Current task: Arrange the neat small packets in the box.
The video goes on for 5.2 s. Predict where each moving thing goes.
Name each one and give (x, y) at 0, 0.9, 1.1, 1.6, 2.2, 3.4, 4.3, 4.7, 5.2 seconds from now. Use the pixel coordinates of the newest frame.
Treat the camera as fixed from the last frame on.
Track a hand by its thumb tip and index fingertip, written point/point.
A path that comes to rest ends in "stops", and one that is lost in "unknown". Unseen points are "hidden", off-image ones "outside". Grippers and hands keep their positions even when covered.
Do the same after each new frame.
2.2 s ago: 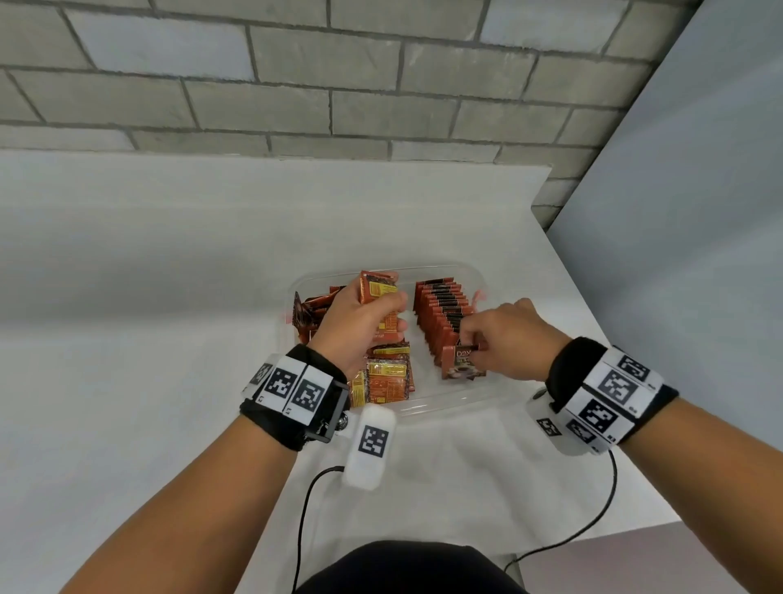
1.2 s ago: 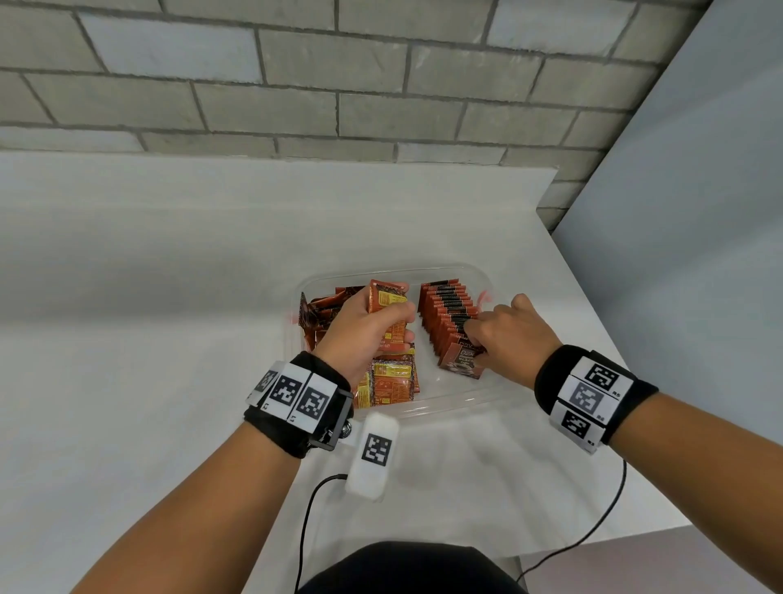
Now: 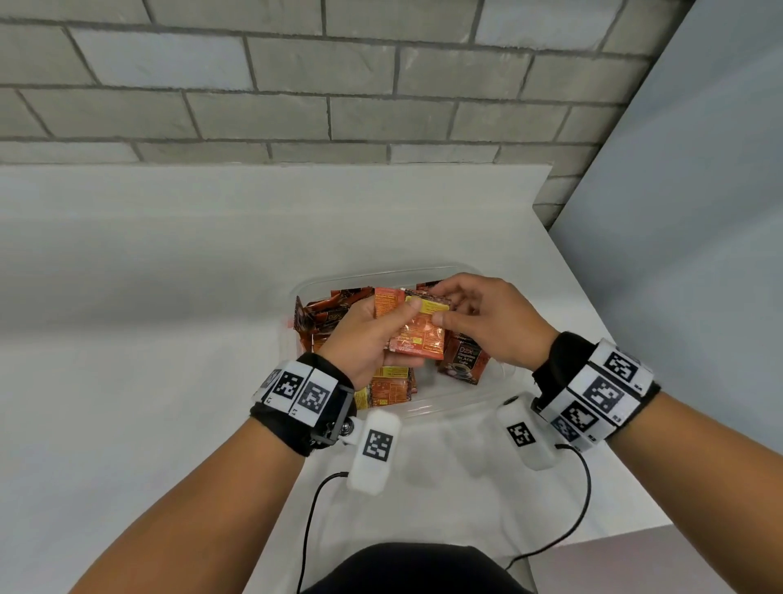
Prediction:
small bunch of orange packets: (391, 306) (388, 302) (375, 302) (373, 311) (376, 313) (438, 311) (459, 310) (467, 367) (465, 369)
orange and black packet: (421, 329) (428, 320) (453, 329) (458, 367) (462, 365) (467, 367) (467, 367) hidden hidden
left hand: (420, 299)/(426, 303) (427, 316)/(435, 301) (400, 294)/(404, 286) (396, 300)/(401, 293) (398, 301)/(405, 295) (415, 291)/(425, 295) (442, 308)/(439, 300) (435, 297)/(433, 330) (451, 315)/(444, 347)
right hand: (431, 316)/(427, 293) (433, 303)/(419, 263) (461, 323)/(451, 315) (475, 353)/(486, 358) (475, 348)/(483, 345) (446, 323)/(449, 317) (466, 288)/(450, 262) (471, 362)/(471, 364) (475, 353)/(475, 353)

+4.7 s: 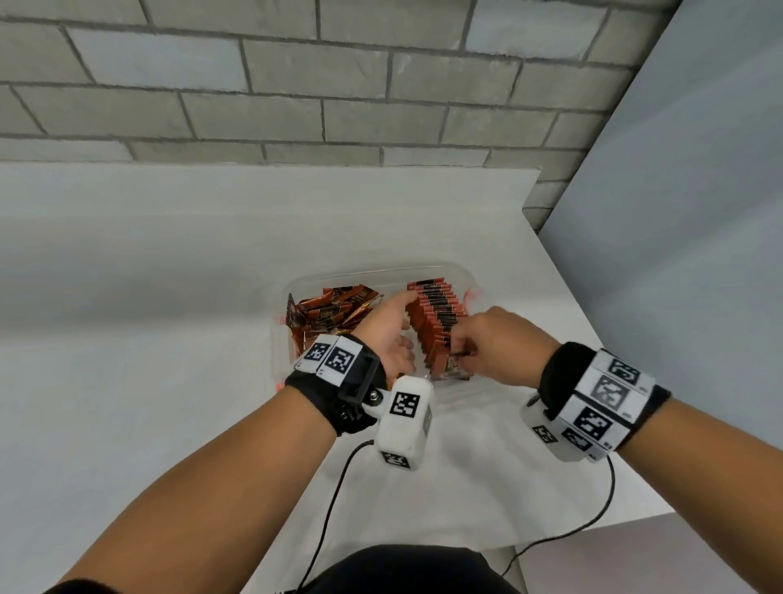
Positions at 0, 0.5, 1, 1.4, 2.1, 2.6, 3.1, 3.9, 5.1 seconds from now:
left hand: (424, 294)/(423, 327) (440, 312)/(434, 344) (441, 307)/(442, 338) (433, 294)/(435, 329) (422, 281)/(435, 313) (404, 263)/(422, 300) (406, 263)/(422, 302) (408, 264)/(424, 298) (283, 343)/(271, 325)
right hand: (460, 357)/(459, 359) (464, 350)/(464, 349) (441, 370)/(458, 393) (434, 378)/(434, 385) (436, 377)/(444, 384) (434, 375)/(435, 376) (432, 373)/(432, 374) (429, 370)/(438, 377) (375, 347)/(390, 351)

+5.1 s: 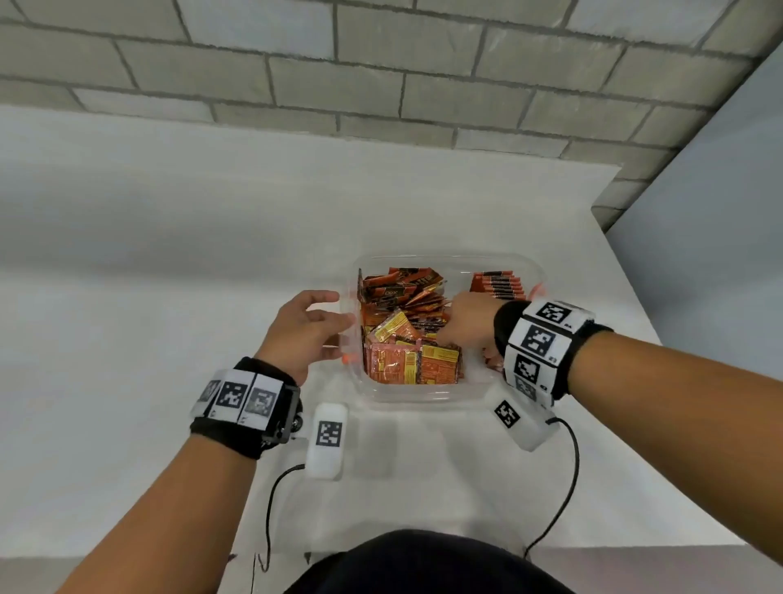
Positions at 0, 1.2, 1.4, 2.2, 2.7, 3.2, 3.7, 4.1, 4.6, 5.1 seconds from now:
thick stack of orange packets: hidden hidden hidden hidden (422, 296) (430, 230) (400, 268) (360, 278) (343, 290) (389, 294)
left hand: (352, 317)/(340, 298) (351, 314)/(341, 295) (350, 314)/(340, 295) (350, 315)/(341, 294) (335, 299)/(330, 291) (366, 193)/(430, 243) (397, 257)/(403, 228) (356, 270)/(362, 238) (340, 282)/(348, 247) (394, 288)/(399, 244)
right hand: (440, 332)/(459, 338) (425, 325)/(415, 274) (422, 311)/(411, 274) (429, 291)/(415, 290) (441, 290)/(428, 278) (453, 241)/(439, 212) (432, 280)/(431, 226) (456, 313)/(458, 309) (439, 301)/(440, 300) (481, 278)/(471, 294)

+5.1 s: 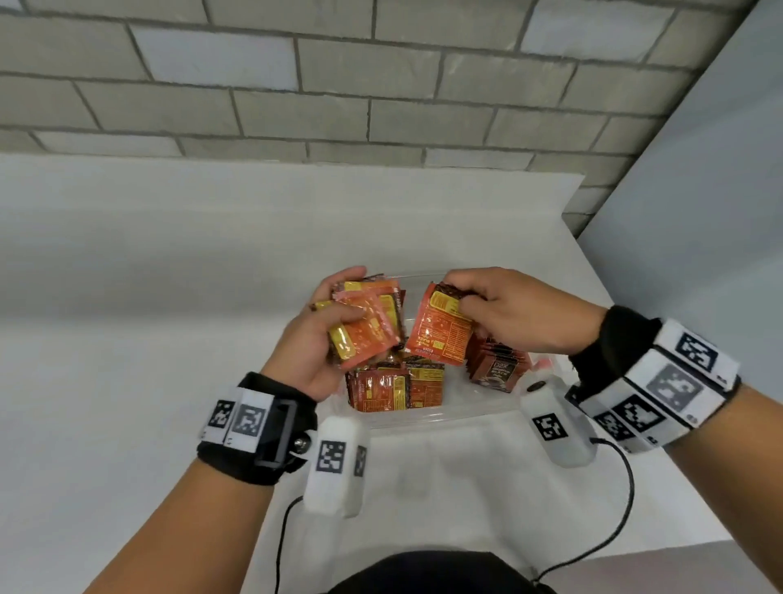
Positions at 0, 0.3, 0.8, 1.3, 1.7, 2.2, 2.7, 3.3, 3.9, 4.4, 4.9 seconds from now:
thick stack of orange packets: (365, 322) (413, 346) (409, 333) (417, 320) (410, 297) (410, 298) (413, 306) (414, 304) (418, 315) (414, 315) (412, 264)
thin stack of orange packets: (442, 323) (436, 319) (449, 306) (478, 303) (471, 313) (472, 310) (473, 305) (479, 309) (486, 302) (474, 314) (463, 297)
left hand: (368, 316)/(371, 271) (443, 306)/(443, 290) (430, 314)/(427, 279) (428, 314)/(432, 280) (440, 313)/(419, 269) (432, 316)/(417, 273) (434, 322)/(420, 273) (421, 297)/(409, 273) (409, 300)/(420, 291) (424, 291)/(419, 289) (421, 269)/(421, 252)
right hand: (454, 300)/(445, 317) (448, 292)/(423, 276) (446, 309)/(459, 276) (472, 302)/(480, 270) (462, 311)/(448, 296) (463, 307)/(452, 295) (467, 305)/(454, 289) (470, 306)/(461, 287) (480, 299)/(467, 281) (467, 309)/(455, 287) (462, 291)/(443, 284)

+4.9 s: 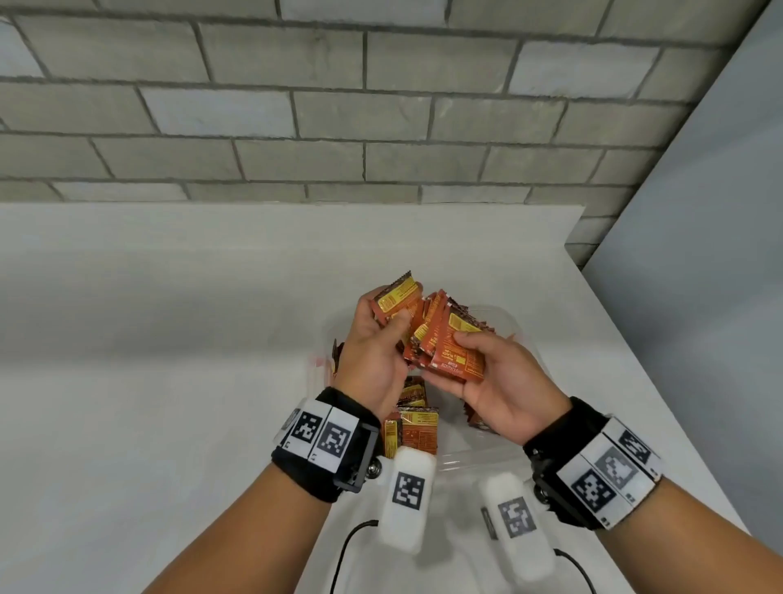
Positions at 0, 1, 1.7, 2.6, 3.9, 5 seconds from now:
thick stack of orange packets: (399, 306) (423, 353) (421, 358) (430, 355) (410, 355) (386, 357)
orange and black packet: hidden hidden hidden hidden (466, 370) (492, 422)
left hand: (407, 311)/(408, 293) (434, 343)/(453, 336) (438, 347)/(455, 338) (447, 342)/(461, 336) (441, 350)/(444, 324) (403, 345)/(410, 325)
right hand: (450, 333)/(432, 325) (419, 351)/(407, 325) (405, 412)/(399, 286) (411, 410)/(419, 282) (483, 359)/(476, 337) (503, 405)/(503, 398)

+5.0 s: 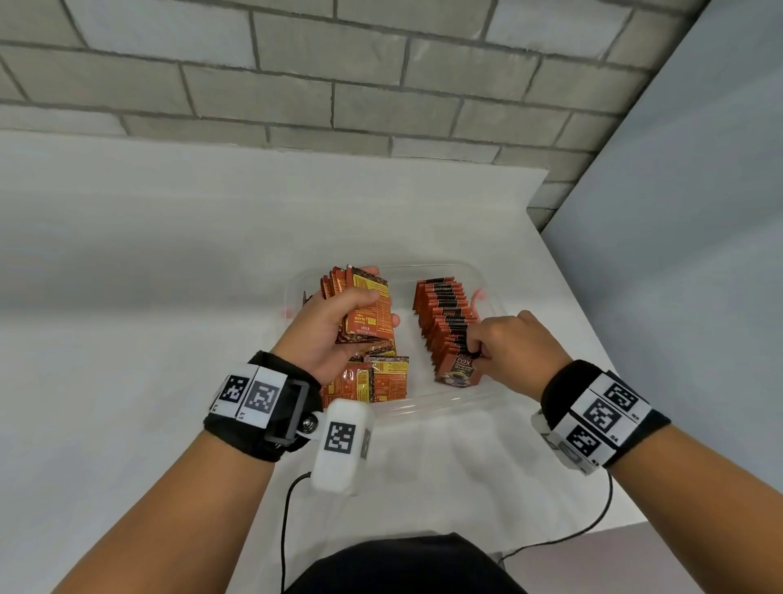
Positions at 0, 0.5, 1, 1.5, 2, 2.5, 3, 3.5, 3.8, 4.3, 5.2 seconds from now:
thick stack of orange packets: (361, 305) (378, 308) (367, 304) (378, 308) (345, 298) (345, 298) (363, 299) (386, 307) (379, 310) (374, 311) (380, 317)
orange and black packet: hidden (409, 318) (407, 297) (422, 331) (459, 366) (459, 368) (464, 367) stops
orange and black packet: hidden hidden hidden hidden hidden hidden hidden (410, 328) (421, 277) (407, 316) (417, 297)
left hand: (379, 292)/(384, 274) (419, 313)/(424, 278) (381, 276)/(392, 266) (418, 318)/(417, 275) (368, 282)/(366, 263) (367, 280)/(364, 261) (375, 289)/(383, 271) (430, 301)/(432, 279) (376, 264)/(396, 273) (409, 312)/(415, 278) (419, 326)/(417, 279)
right hand: (469, 353)/(469, 347) (434, 302)/(431, 268) (411, 316)/(415, 305) (440, 312)/(427, 284) (475, 363)/(482, 366) (469, 364)/(483, 358) (480, 359)/(484, 347) (429, 317)/(425, 279) (440, 287)/(445, 284) (424, 303)/(427, 275) (442, 290)/(426, 258)

